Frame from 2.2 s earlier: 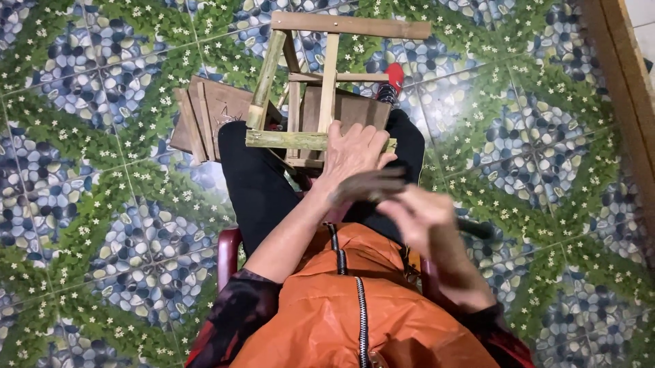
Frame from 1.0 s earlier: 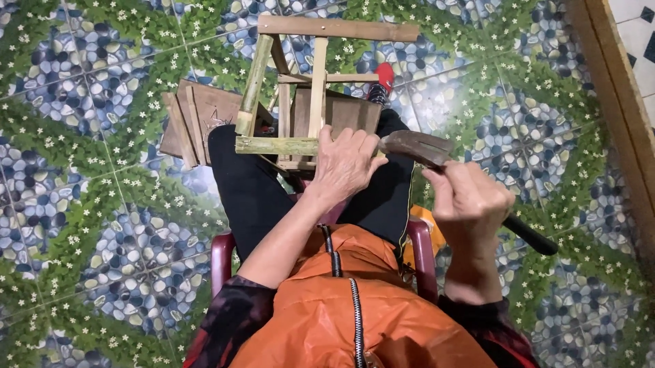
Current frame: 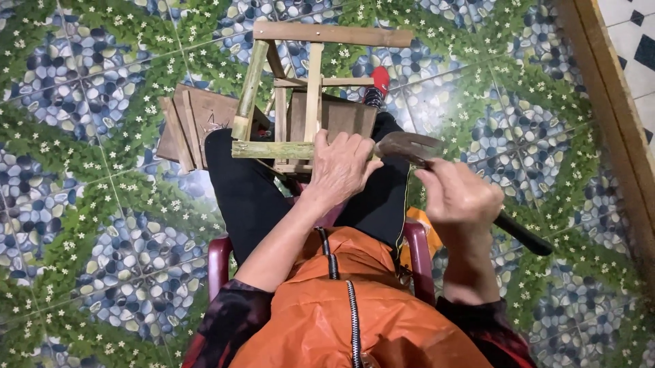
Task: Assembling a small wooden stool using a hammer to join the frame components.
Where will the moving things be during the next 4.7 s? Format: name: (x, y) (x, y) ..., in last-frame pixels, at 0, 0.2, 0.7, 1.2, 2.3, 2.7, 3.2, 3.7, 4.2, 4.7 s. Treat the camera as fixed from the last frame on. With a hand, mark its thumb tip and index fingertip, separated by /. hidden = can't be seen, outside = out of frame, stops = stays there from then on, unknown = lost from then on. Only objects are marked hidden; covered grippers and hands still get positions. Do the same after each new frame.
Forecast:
right hand: (418, 171)/(430, 175) (413, 171)/(424, 171) (412, 171)/(422, 180) (409, 164)/(425, 178) (412, 166)/(425, 178) (416, 172)/(431, 187) (422, 168)/(432, 187) (420, 167)/(434, 190) (421, 166)/(431, 185) (418, 168)/(436, 189)

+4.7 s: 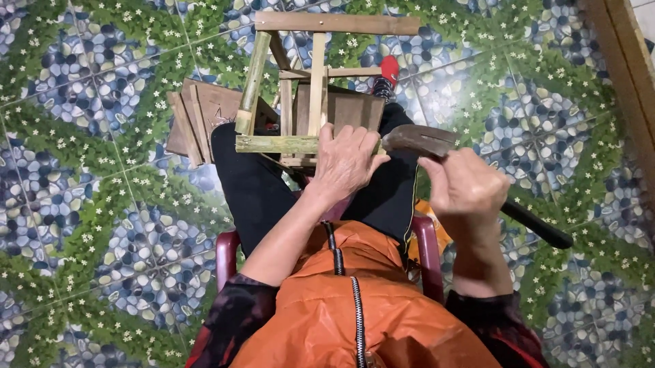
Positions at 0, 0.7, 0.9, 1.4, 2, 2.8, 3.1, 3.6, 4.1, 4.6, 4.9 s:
claw hammer with black handle: (438, 150) (428, 151) (436, 148) (437, 147) (444, 149) (453, 146) (445, 144) (445, 146) (451, 151) (445, 153) (444, 155)
left hand: (393, 156)/(372, 141) (392, 156)/(374, 140) (393, 156)/(372, 141) (393, 156)/(372, 142) (366, 162)/(370, 138) (376, 161)/(377, 140) (373, 154)/(375, 135) (371, 150)/(373, 136) (372, 143)/(376, 139) (380, 140)/(379, 144) (381, 142)/(379, 146)
right hand: (425, 161)/(443, 182) (420, 159)/(434, 173) (427, 156)/(440, 172) (427, 157)/(444, 174) (431, 154)/(445, 180) (450, 154)/(453, 154) (442, 153)/(441, 152) (439, 156)/(441, 153) (438, 153)/(439, 147) (435, 157)/(440, 154) (437, 159)/(441, 159)

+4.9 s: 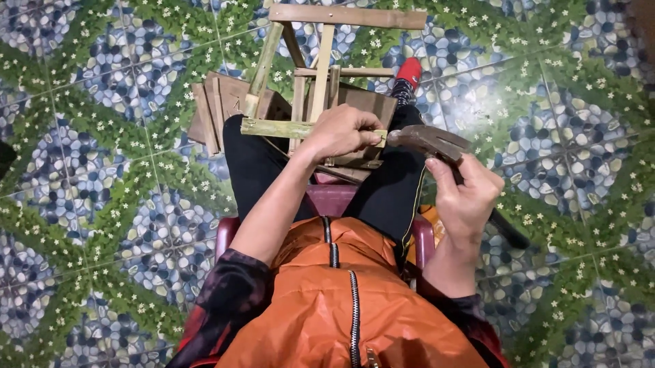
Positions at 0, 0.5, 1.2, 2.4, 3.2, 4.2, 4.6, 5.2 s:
claw hammer with black handle: (442, 153) (425, 141) (412, 130) (424, 122) (423, 127) (431, 130) (432, 131) (425, 134)
right hand: (434, 157)/(438, 158) (431, 141)/(436, 154) (410, 136)/(420, 141) (421, 133)/(433, 142) (414, 138)/(430, 148) (427, 137)/(432, 149) (427, 139)/(429, 150) (422, 141)/(426, 151)

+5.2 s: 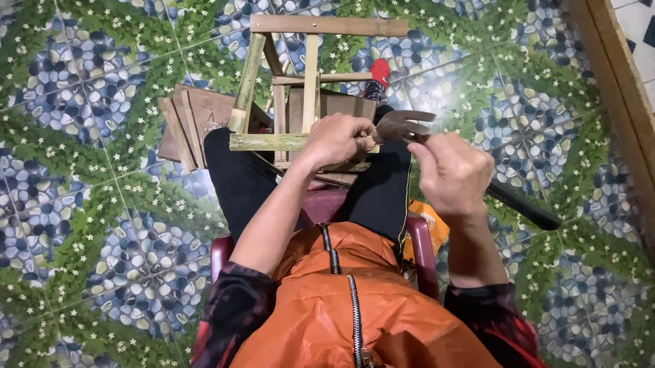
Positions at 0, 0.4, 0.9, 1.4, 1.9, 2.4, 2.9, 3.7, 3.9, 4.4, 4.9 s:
right hand: (416, 143)/(421, 152) (417, 146)/(424, 159) (416, 146)/(423, 158) (412, 148)/(422, 159) (413, 148)/(422, 158) (419, 145)/(423, 157) (422, 143)/(429, 159) (414, 148)/(427, 160) (416, 145)/(423, 156) (419, 149)/(430, 168) (424, 140)/(430, 154)

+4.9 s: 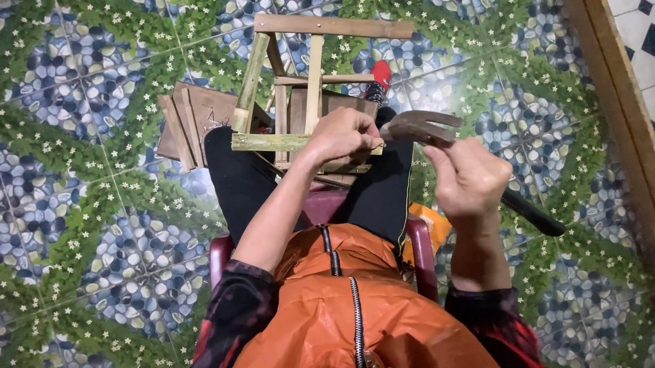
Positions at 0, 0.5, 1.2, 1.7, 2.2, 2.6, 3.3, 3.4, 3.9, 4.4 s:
right hand: (428, 143)/(434, 157) (420, 150)/(425, 159) (417, 152)/(423, 159) (420, 153)/(431, 167) (423, 149)/(429, 159) (420, 151)/(423, 157) (418, 149)/(424, 157) (419, 151)/(426, 159) (431, 153)/(433, 162) (426, 151)/(430, 161)

